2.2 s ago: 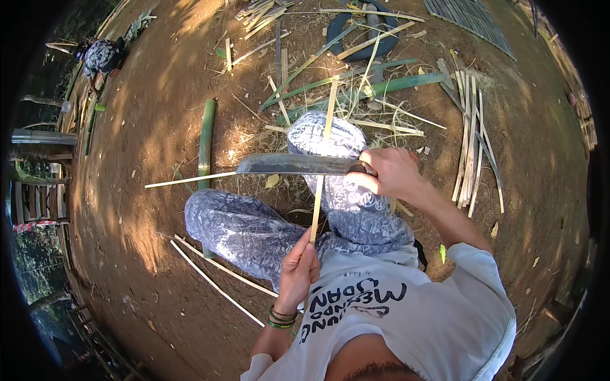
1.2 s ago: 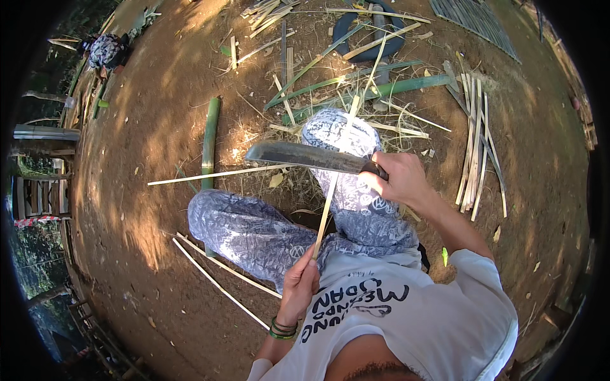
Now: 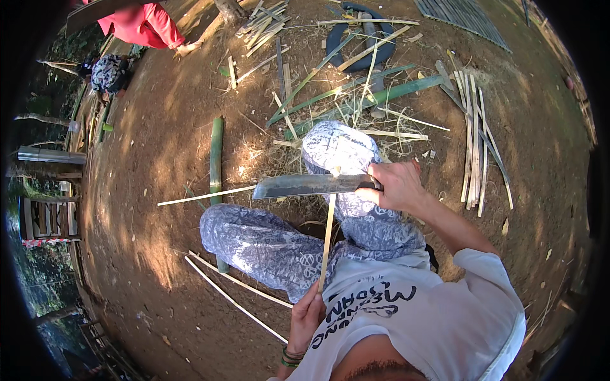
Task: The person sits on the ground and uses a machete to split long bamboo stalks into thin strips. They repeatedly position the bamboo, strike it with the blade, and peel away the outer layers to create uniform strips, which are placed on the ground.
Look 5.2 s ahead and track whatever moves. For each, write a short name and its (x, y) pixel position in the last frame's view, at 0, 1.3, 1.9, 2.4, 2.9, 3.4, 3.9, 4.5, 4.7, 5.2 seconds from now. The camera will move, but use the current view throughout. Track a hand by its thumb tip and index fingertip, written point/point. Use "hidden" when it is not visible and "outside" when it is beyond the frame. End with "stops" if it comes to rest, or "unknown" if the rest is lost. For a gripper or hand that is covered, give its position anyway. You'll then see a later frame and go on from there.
machete: (334, 184) (345, 74) (391, 72) (397, 41) (402, 41) (416, 44) (376, 72) (336, 174) (332, 185) (332, 183)
thin bamboo strip, green on one side: (330, 224) (333, 222) (299, 189) (266, 171) (253, 167) (310, 180) (334, 161) (333, 167) (336, 164) (335, 171)
left hand: (320, 298)/(320, 279) (310, 293)/(318, 282) (272, 251)/(278, 247) (248, 209)/(242, 208) (240, 197)/(237, 201) (274, 210)/(283, 217) (322, 200)/(334, 202) (332, 194)/(337, 200) (334, 192)/(339, 198) (330, 206)/(334, 215)
right hand: (359, 194)/(378, 179) (357, 147)/(359, 142) (380, 86)/(370, 93) (372, 69)/(370, 65) (376, 63)/(374, 67) (391, 58)/(385, 55) (387, 122)/(389, 101) (364, 193)/(362, 157) (360, 199)/(357, 156) (361, 197)/(358, 153)

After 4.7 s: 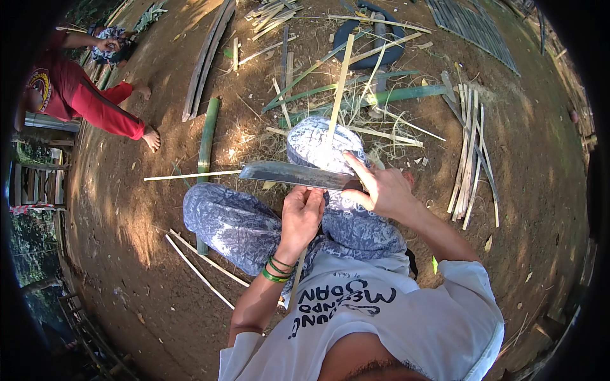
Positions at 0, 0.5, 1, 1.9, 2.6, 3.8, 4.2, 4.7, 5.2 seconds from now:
machete: (319, 178) (319, 176) (320, 180) (326, 170) (328, 170) (322, 170) (325, 169) (325, 164) (343, 133)
thin bamboo strip, green on one side: (326, 157) (324, 164) (315, 196) (314, 209) (327, 202) (326, 206) (324, 215) (318, 234) (308, 237)
left hand: (320, 186)/(324, 192) (315, 199)/(317, 208) (307, 223)/(310, 230) (297, 269)/(299, 273) (311, 250)/(312, 255) (308, 258)/(308, 264) (306, 267)/(305, 272) (298, 287)/(297, 292) (286, 303)/(287, 307)
right hand: (346, 196)/(348, 153) (347, 194)/(350, 150) (345, 199)/(352, 151) (353, 189)/(362, 149) (354, 189)/(361, 149) (353, 187)/(360, 149) (351, 186)/(363, 147) (354, 184)/(362, 143) (367, 167)/(369, 142)

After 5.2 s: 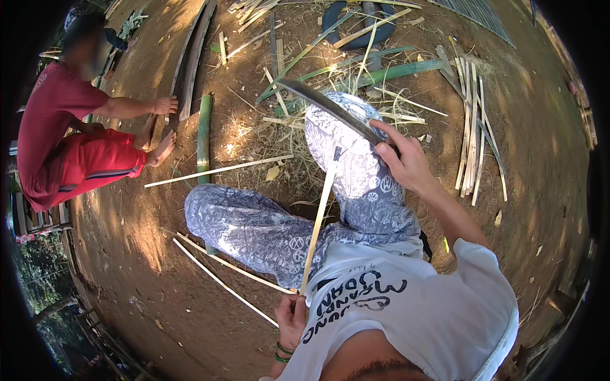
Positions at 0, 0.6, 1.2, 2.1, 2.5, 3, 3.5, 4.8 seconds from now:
machete: (345, 116) (359, 64) (396, 29) outside outside outside outside outside
thin bamboo strip, green on one side: (317, 227) (326, 214) (308, 212) (245, 164) (195, 145) (186, 88) (214, 100) (194, 97)
left hand: (302, 298)/(303, 301) (300, 284)/(299, 288) (284, 245)/(277, 245) (227, 199)/(219, 197) (175, 187)/(169, 194) (165, 123)/(160, 128) (181, 143)/(181, 154) (175, 150)/(176, 153)
right hand: (374, 150)/(373, 123) (366, 130)/(371, 130) (382, 83)/(382, 80) (400, 25)/(404, 13) outside outside outside (320, 26)/(313, 12)

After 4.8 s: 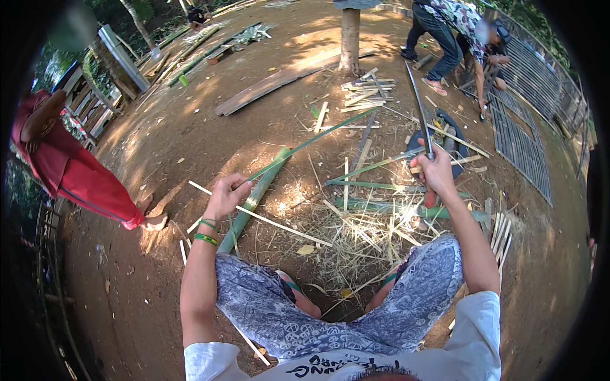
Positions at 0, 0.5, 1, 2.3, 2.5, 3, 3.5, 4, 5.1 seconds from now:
machete: (424, 129) (451, 136) (483, 125) (435, 108) (428, 111) (367, 62) (364, 70) (372, 82) (363, 99)
thin bamboo strip, green on one side: (291, 152) (341, 168) (328, 161) (367, 196) (358, 196) (295, 167) (291, 169) (291, 186) (266, 207)
thin bamboo strip, green on one side: (259, 216) (259, 216) (259, 216) (234, 188) (223, 182) (256, 149) (288, 157) (290, 179) (198, 199)
left hand: (249, 184)/(247, 186) (260, 194)/(257, 199) (268, 181)/(257, 190) (237, 190)/(242, 186) (225, 183)/(230, 176) (244, 180)/(257, 181) (254, 224)/(266, 222) (253, 236)/(265, 237) (206, 216)/(217, 212)
right hand: (419, 159)/(419, 141) (432, 139)/(435, 143) (458, 123)/(460, 128) (423, 124)/(422, 128) (417, 125)/(414, 127) (342, 71)/(344, 67) (339, 80)/(342, 82) (351, 86)/(355, 88) (342, 98)/(343, 98)

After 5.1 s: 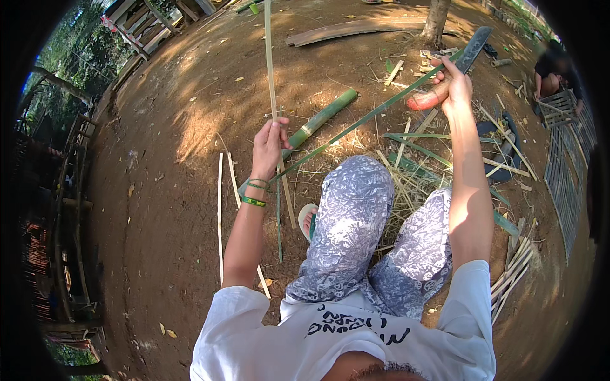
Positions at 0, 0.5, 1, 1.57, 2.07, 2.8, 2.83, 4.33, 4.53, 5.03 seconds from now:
machete: (459, 67) (445, 65) (390, 39) (475, 71) (412, 159) (398, 185) (398, 186) (423, 178) (421, 182) (420, 185)
thin bamboo strip, green on one side: (353, 127) (344, 128) (436, 126) stops
thin bamboo strip, green on one side: (274, 105) (190, 94) (272, 78) (423, 120) (464, 143) (454, 154) (455, 154) (472, 161) stops
left hand: (277, 124)/(289, 124) (194, 105)/(204, 92) (259, 97)/(283, 82) (390, 154)/(409, 139) (431, 174)/(447, 156) (435, 189)/(438, 159) (434, 190)/(437, 160) (405, 221)/(421, 200) (402, 225)/(419, 203) (402, 232)/(421, 213)
right hand: (442, 58)/(441, 59) (424, 59)/(425, 61) (365, 51)/(365, 42) (467, 127)/(459, 100) (437, 205)/(468, 150) (425, 219)/(454, 163) (425, 219)/(454, 164) (453, 219)/(478, 154) (451, 221)/(477, 155) (451, 205)/(480, 154)

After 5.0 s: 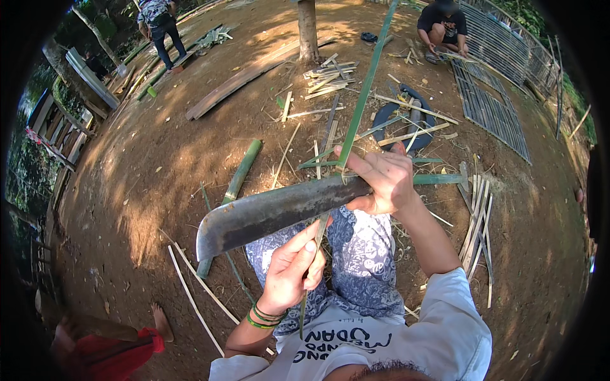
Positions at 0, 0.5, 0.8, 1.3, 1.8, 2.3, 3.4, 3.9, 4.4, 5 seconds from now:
machete: (305, 203) (318, 167) (321, 156) (322, 165) (374, 97) (408, 103) (403, 109) (332, 115) (293, 212) (304, 178)
thin bamboo strip, green on one side: (344, 155) (335, 147) (357, 148) (363, 146) (370, 161) (284, 157) (317, 176) (309, 168) (323, 174) (334, 158)
left hand: (311, 245)/(324, 222) (309, 244)/(316, 221) (318, 252)/(327, 230) (319, 257)/(328, 234) (316, 272)/(327, 251) (285, 206)/(286, 185) (250, 217)/(257, 203) (295, 206)/(306, 181) (314, 217)/(309, 185) (311, 239)/(314, 209)
right hand: (341, 203)/(346, 148) (363, 195)/(354, 149) (358, 188)/(357, 150) (360, 195)/(360, 151) (392, 152)/(381, 122) (367, 152)/(357, 141) (373, 121)/(374, 123) (359, 171)/(350, 152) (326, 228)/(333, 182) (343, 199)/(347, 158)

